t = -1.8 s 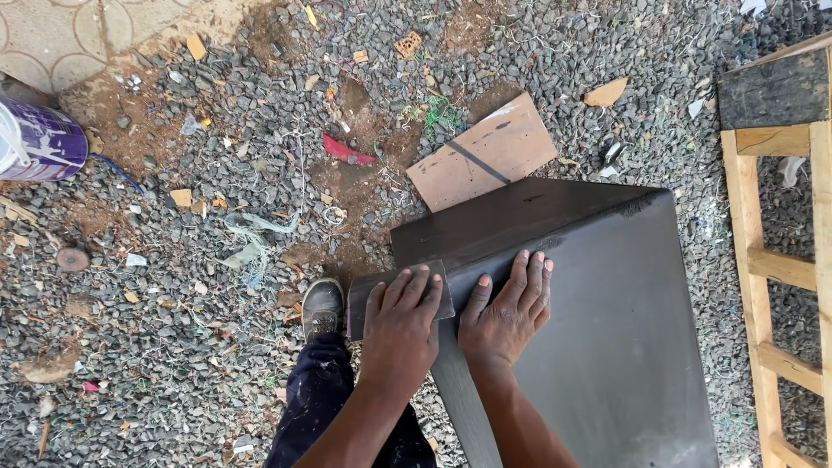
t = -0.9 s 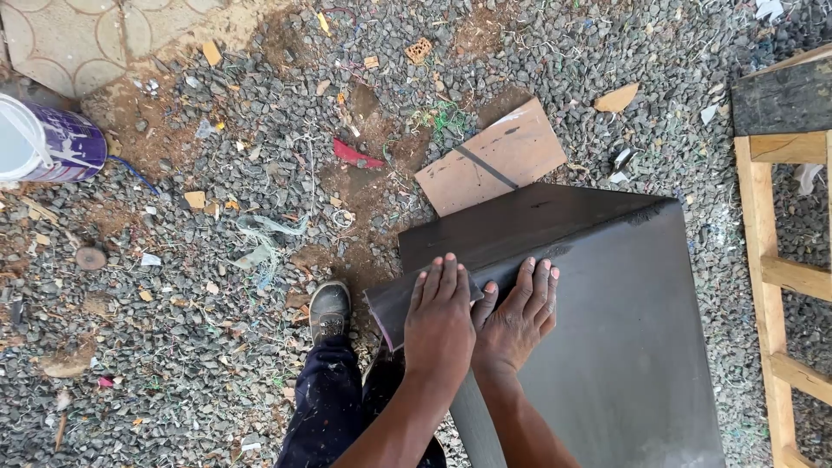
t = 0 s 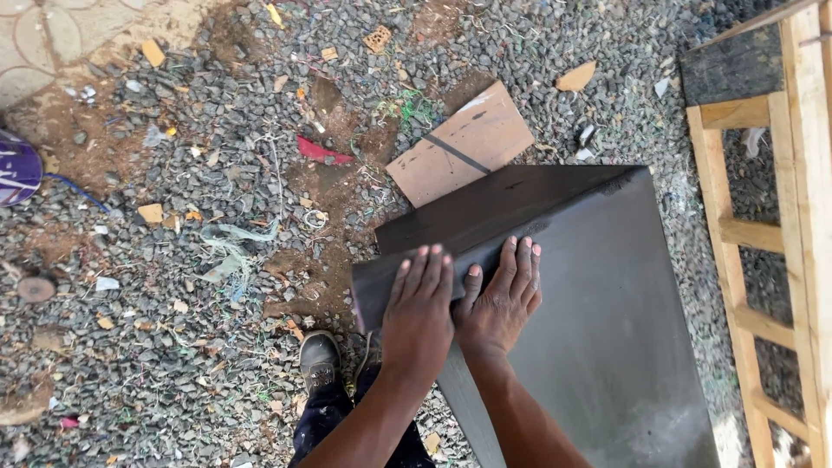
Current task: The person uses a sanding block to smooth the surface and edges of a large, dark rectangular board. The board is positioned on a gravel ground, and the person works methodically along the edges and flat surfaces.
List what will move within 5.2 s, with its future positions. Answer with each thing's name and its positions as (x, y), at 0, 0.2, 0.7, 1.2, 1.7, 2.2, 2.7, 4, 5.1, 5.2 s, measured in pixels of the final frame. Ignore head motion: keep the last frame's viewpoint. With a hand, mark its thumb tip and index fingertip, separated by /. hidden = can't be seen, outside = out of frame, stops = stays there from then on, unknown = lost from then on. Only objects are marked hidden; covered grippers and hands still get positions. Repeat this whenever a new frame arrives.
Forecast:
dark folded sandpaper sheet: (400, 286) (381, 292) (386, 288) (398, 281) (387, 297) (403, 286) (394, 288) (408, 279) (379, 293) (379, 300)
left hand: (444, 297)/(449, 258) (416, 320)/(422, 278) (429, 300)/(436, 266) (434, 307)/(443, 266) (414, 340)/(432, 301) (444, 321)/(455, 281) (424, 324)/(438, 288) (442, 305)/(454, 265) (414, 314)/(421, 274) (420, 314)/(423, 274)

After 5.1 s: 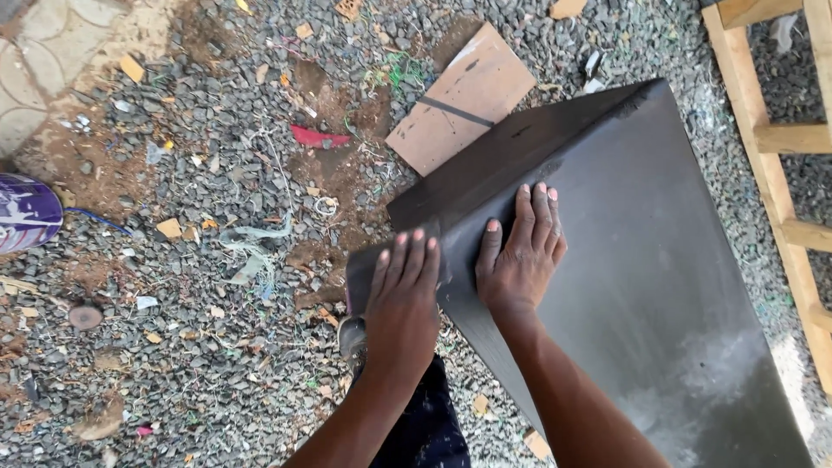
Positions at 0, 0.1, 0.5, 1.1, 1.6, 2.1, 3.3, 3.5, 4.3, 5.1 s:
dark folded sandpaper sheet: (393, 270) (394, 277) (395, 210) (428, 230) (424, 226) (430, 227) (425, 224) (424, 223) (429, 226) (415, 256)
left hand: (432, 286)/(432, 244) (438, 285)/(434, 243) (401, 214)/(393, 199) (444, 240)/(438, 231) (444, 233)/(441, 230) (455, 237)/(441, 228) (439, 231)/(436, 227) (440, 231)/(437, 228) (449, 236)/(434, 228) (460, 265)/(460, 233)
right hand: (493, 222)/(523, 188) (492, 222)/(522, 189) (438, 250)/(506, 190) (485, 228)/(506, 192) stops

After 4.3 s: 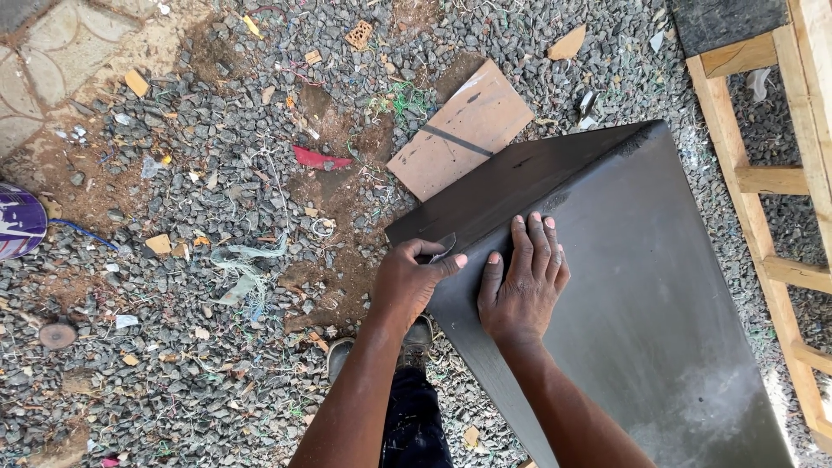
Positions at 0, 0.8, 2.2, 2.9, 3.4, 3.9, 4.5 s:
dark folded sandpaper sheet: (438, 248) (423, 277) (397, 300) (422, 294) (482, 262) (517, 270) (487, 289)
left hand: (459, 259)/(442, 251) (469, 288)/(470, 257) (448, 330)/(438, 276) (456, 311)/(447, 265) (493, 307)/(495, 306) (452, 250)/(431, 250) (437, 259)/(441, 260)
right hand: (495, 253)/(515, 220) (495, 255)/(516, 220) (498, 255)/(518, 220) (503, 255)/(522, 221) (504, 313)/(495, 252) (502, 318)/(504, 254) (472, 327)/(437, 291)

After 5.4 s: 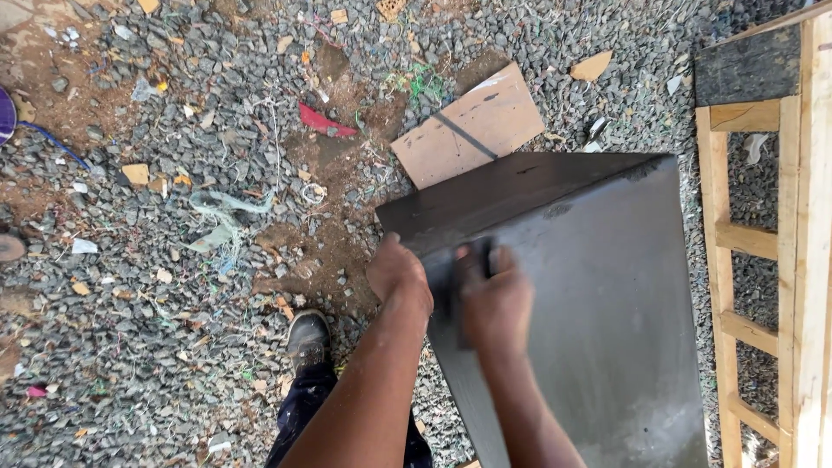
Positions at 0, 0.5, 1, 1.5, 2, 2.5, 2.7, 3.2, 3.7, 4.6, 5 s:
dark folded sandpaper sheet: (473, 279) (461, 279) (455, 276) (459, 275) (467, 280) (478, 263) (451, 249) (451, 245) (467, 265) (474, 273) (498, 268)
left hand: (396, 224)/(390, 252) (388, 228)/(392, 254) (387, 228)/(404, 251) (381, 225)/(406, 249) (367, 229)/(396, 253) (361, 230)/(389, 241) (363, 228)/(390, 240) (367, 229)/(390, 237) stops
right hand: (465, 250)/(479, 268) (441, 260)/(457, 278) (432, 260)/(448, 280) (436, 263)/(457, 282) (443, 268)/(462, 287) (455, 245)/(468, 261) (438, 256)/(446, 260) (436, 248)/(451, 257) (445, 255)/(462, 270) (449, 245)/(465, 277) (475, 243)/(492, 269)

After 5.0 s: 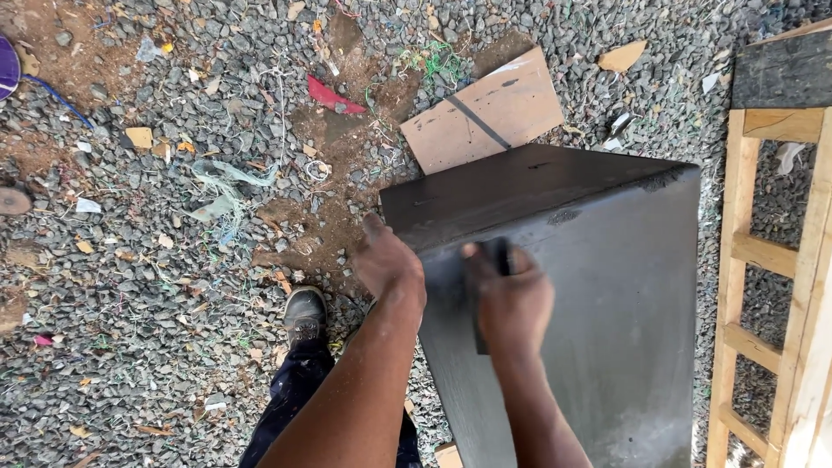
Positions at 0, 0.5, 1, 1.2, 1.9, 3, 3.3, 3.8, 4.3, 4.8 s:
dark folded sandpaper sheet: (491, 276) (471, 270) (495, 293) (493, 294) (468, 292) (457, 287) (461, 283) (476, 280) (598, 272) (600, 251)
left hand: (367, 220)/(390, 230) (383, 259)/(387, 247) (450, 254)/(421, 235) (449, 253)/(442, 236) (429, 254)/(435, 237) (417, 220)/(432, 225) (387, 211)/(418, 217) (412, 213)/(418, 235) (539, 226)/(490, 203) (468, 207)/(457, 219)
right hand: (470, 248)/(485, 276) (442, 244)/(468, 261) (484, 259)/(501, 284) (483, 257)/(499, 285) (451, 255)/(463, 288) (438, 251)/(460, 278) (438, 258)/(466, 282) (463, 250)/(489, 268) (608, 250)/(613, 267) (534, 281)/(523, 243)

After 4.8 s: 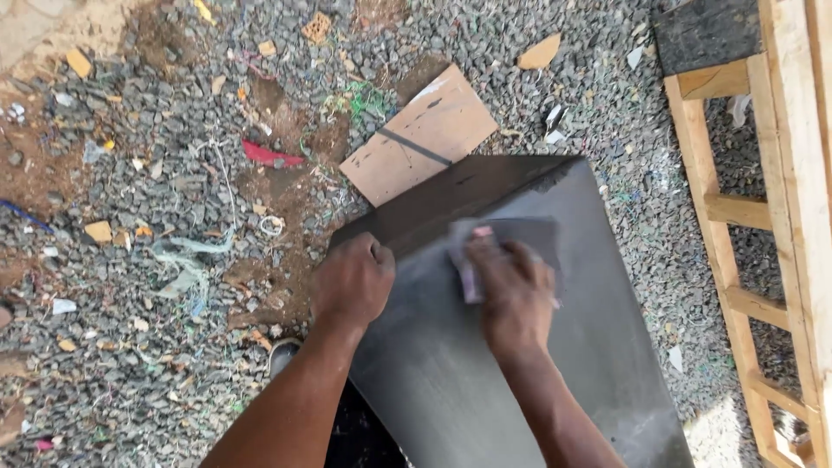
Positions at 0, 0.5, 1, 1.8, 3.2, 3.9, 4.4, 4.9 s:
dark folded sandpaper sheet: (504, 260) (496, 257) (485, 277) (463, 272) (472, 255) (478, 242) (478, 246) (498, 249)
left hand: (376, 247)/(376, 259) (362, 241)/(363, 257) (405, 253)/(380, 257) (435, 293)/(394, 242) (401, 228)/(391, 246) (412, 224)/(398, 250) (401, 219)/(397, 250) (402, 225)/(394, 252)
right hand: (450, 304)/(431, 269) (471, 283)/(462, 238) (512, 254)/(515, 258) (450, 246)/(465, 268) (466, 227)/(472, 252) (456, 212)/(468, 239) (465, 228)/(471, 252) (483, 227)/(500, 252)

